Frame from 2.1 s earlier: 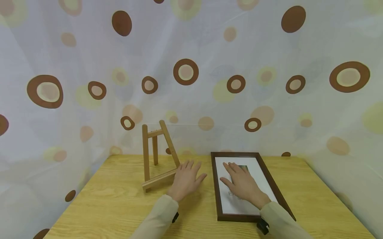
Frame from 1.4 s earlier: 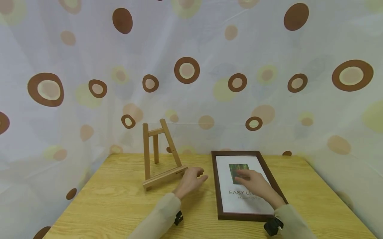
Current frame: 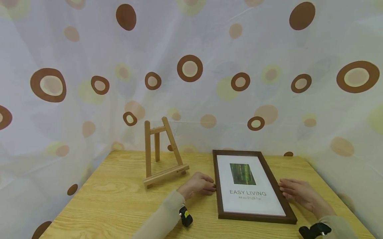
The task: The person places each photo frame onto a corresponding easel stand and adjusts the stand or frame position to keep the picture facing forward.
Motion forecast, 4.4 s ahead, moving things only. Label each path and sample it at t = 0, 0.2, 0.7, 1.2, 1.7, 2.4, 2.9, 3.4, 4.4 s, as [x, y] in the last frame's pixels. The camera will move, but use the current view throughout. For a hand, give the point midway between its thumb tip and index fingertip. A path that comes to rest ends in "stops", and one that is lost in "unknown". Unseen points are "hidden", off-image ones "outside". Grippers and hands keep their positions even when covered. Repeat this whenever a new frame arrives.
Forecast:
brown wooden photo frame: [248, 182] [248, 182] [247, 183] [241, 183] [238, 181] [233, 173] [231, 164] [227, 157] [211, 148]
left hand: [218, 181] [217, 181] [216, 180] [213, 182] [210, 182] [205, 175] [203, 174] [200, 173] [186, 168]
right hand: [282, 179] [282, 180] [278, 184] [277, 188] [272, 188] [269, 185] [266, 179] [262, 173] [245, 170]

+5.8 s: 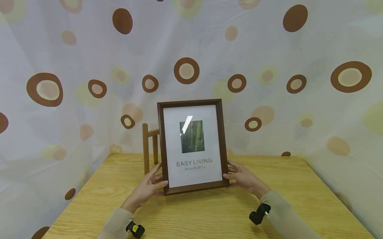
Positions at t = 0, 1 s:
brown wooden photo frame: [193, 146] [185, 145]
right hand: [227, 164] [219, 162]

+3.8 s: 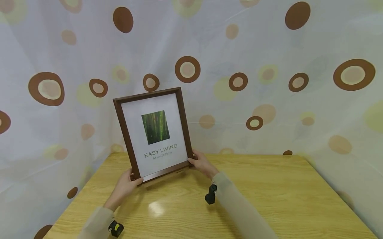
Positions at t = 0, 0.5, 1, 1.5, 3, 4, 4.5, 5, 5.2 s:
brown wooden photo frame: [156, 135] [157, 135] [162, 135] [168, 135] [191, 134] [197, 133] [203, 133] [208, 132] [209, 132]
small wooden easel stand: [167, 177] [167, 177] [170, 176] [175, 177] [193, 176] [199, 177] [203, 176] [208, 176] [208, 176]
left hand: [146, 171] [148, 170] [149, 168] [155, 167] [174, 163] [179, 162] [184, 161] [189, 159] [189, 159]
right hand: [192, 152] [192, 152] [196, 155] [203, 156] [223, 159] [226, 160] [230, 161] [235, 162] [235, 162]

